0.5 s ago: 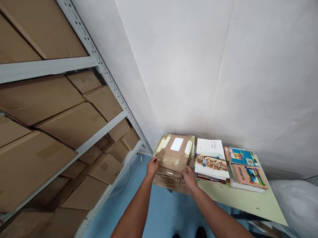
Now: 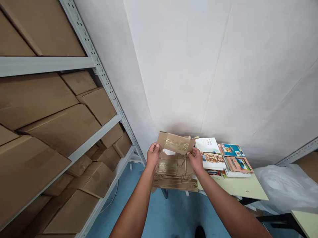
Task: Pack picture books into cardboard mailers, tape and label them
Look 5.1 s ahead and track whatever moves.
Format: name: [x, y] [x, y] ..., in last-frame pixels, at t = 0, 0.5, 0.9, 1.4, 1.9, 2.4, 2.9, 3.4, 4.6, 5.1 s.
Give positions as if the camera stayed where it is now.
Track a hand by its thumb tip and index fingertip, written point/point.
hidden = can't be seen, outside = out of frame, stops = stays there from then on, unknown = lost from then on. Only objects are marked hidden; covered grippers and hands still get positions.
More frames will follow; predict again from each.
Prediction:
small cardboard mailer box: [175, 144] [230, 146] outside outside outside outside outside outside outside outside
left hand: [160, 143]/[160, 144] [210, 171]/[211, 165] outside outside outside outside outside outside outside outside
right hand: [189, 149]/[189, 146] [243, 167]/[243, 156] outside outside outside outside outside outside outside outside

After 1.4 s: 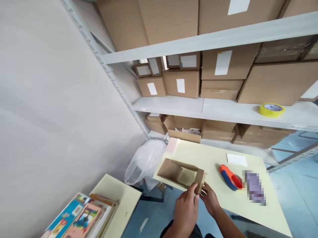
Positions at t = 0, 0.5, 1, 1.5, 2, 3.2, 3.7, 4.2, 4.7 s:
small cardboard mailer box: [182, 175] [193, 167] [194, 167] [195, 173] [197, 165] [196, 166] [197, 166] [194, 165] [190, 162]
orange and blue tape dispenser: [231, 178] [231, 178] [231, 178] [231, 178] [231, 178] [231, 178] [226, 170] [209, 171] [207, 173]
left hand: [198, 199]/[200, 185] [180, 164]/[180, 157] [188, 162]/[185, 156] [183, 166]/[182, 161] [184, 158]/[186, 158] [185, 164]/[184, 160] [185, 164]/[184, 160] [185, 164]/[185, 159] [194, 165]/[197, 170]
right hand: [203, 186]/[201, 183] [217, 168]/[216, 165] [208, 171]/[209, 165] [208, 180]/[209, 169] [212, 171]/[211, 166] [210, 170]/[215, 166] [227, 176]/[228, 175] [214, 174]/[215, 176] [210, 174]/[211, 176]

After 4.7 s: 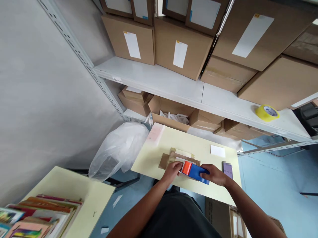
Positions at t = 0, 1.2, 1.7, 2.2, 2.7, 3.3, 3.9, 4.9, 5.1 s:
small cardboard mailer box: [181, 163] [181, 163] [181, 163] [188, 165] [190, 166] [191, 164] [193, 164] [194, 164] [198, 163]
orange and blue tape dispenser: [195, 172] [185, 167] [184, 167] [184, 166] [196, 169] [204, 174] [214, 178] [210, 167] [210, 168]
left hand: [182, 163]/[184, 168] [168, 159]/[169, 165] [167, 165]/[165, 159] [178, 176]/[175, 150] [175, 171]/[177, 152] [182, 181]/[189, 159] [178, 176]/[187, 163] [176, 172]/[185, 161] [177, 172]/[186, 162]
right hand: [200, 175]/[200, 175] [188, 168]/[189, 168] [187, 168]/[187, 167] [186, 167]/[188, 168] [199, 172]/[201, 172] [206, 178]/[207, 177] [217, 181]/[219, 180] [209, 174]/[206, 168] [196, 173]/[202, 161]

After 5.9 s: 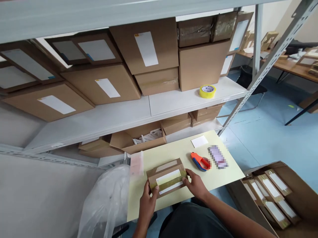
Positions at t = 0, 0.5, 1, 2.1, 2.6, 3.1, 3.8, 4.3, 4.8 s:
small cardboard mailer box: [167, 178] [175, 182] [170, 178] [167, 178] [168, 178] [169, 172] [168, 176] stops
left hand: [156, 186]/[152, 179] [158, 187]/[158, 185] [161, 192]/[161, 186] [159, 190]/[164, 187] [163, 193]/[165, 186] [163, 190]/[161, 172] [142, 165]/[133, 165] [140, 171]/[134, 170] [134, 163]/[131, 159]
right hand: [185, 178]/[183, 170] [189, 183]/[189, 179] [190, 180]/[186, 174] [179, 176]/[179, 181] [181, 173]/[182, 173] [183, 172]/[182, 162] [182, 174]/[180, 165] [183, 176]/[179, 168] [182, 176]/[178, 168]

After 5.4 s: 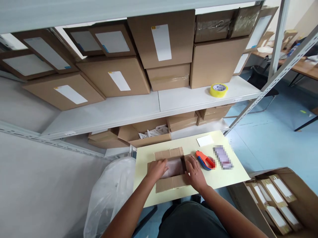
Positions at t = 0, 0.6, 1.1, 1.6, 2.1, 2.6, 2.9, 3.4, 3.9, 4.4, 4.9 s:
small cardboard mailer box: [170, 169] [174, 169] [175, 173] [176, 169] [177, 168] [177, 170] stops
orange and blue tape dispenser: [205, 161] [205, 161] [205, 161] [205, 161] [203, 159] [183, 168] [182, 166] [179, 170] [175, 168] stops
left hand: [165, 169]/[166, 165] [169, 178]/[168, 168] [159, 162]/[158, 158] [163, 172]/[164, 167] [164, 172]/[164, 168] [165, 173]/[166, 167] [163, 174]/[166, 169] [166, 173]/[169, 171] [153, 173]/[156, 173] [159, 169]/[161, 171] [160, 172]/[160, 171]
right hand: [189, 171]/[185, 160] [182, 175]/[180, 171] [190, 187]/[183, 177] [189, 168]/[187, 159] [205, 166]/[203, 163] [188, 164]/[190, 166] [185, 163]/[188, 165] [181, 167]/[182, 167] [176, 166]/[179, 166] stops

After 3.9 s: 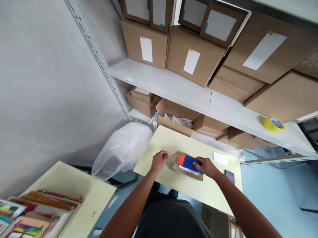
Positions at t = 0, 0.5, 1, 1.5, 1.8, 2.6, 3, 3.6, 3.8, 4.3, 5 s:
orange and blue tape dispenser: [190, 164] [190, 163] [189, 162] [187, 162] [188, 163] [214, 180] [216, 180] [229, 183] [227, 182] [218, 180] [212, 176]
left hand: [167, 154]/[169, 156] [172, 154]/[171, 157] [170, 158]/[169, 156] [178, 168]/[173, 155] [182, 172]/[180, 150] [179, 170]/[181, 152] [188, 178]/[194, 156] [187, 177]/[192, 156] [187, 177]/[192, 157] [186, 175]/[193, 160] [186, 174]/[191, 160]
right hand: [194, 163]/[194, 165] [193, 163]/[194, 164] [192, 162]/[193, 164] [190, 161]/[192, 164] [188, 163]/[192, 164] [214, 182]/[220, 184] [216, 182]/[221, 184] [229, 185]/[235, 188] [225, 183]/[231, 185] [215, 180]/[220, 181] [213, 182]/[210, 177]

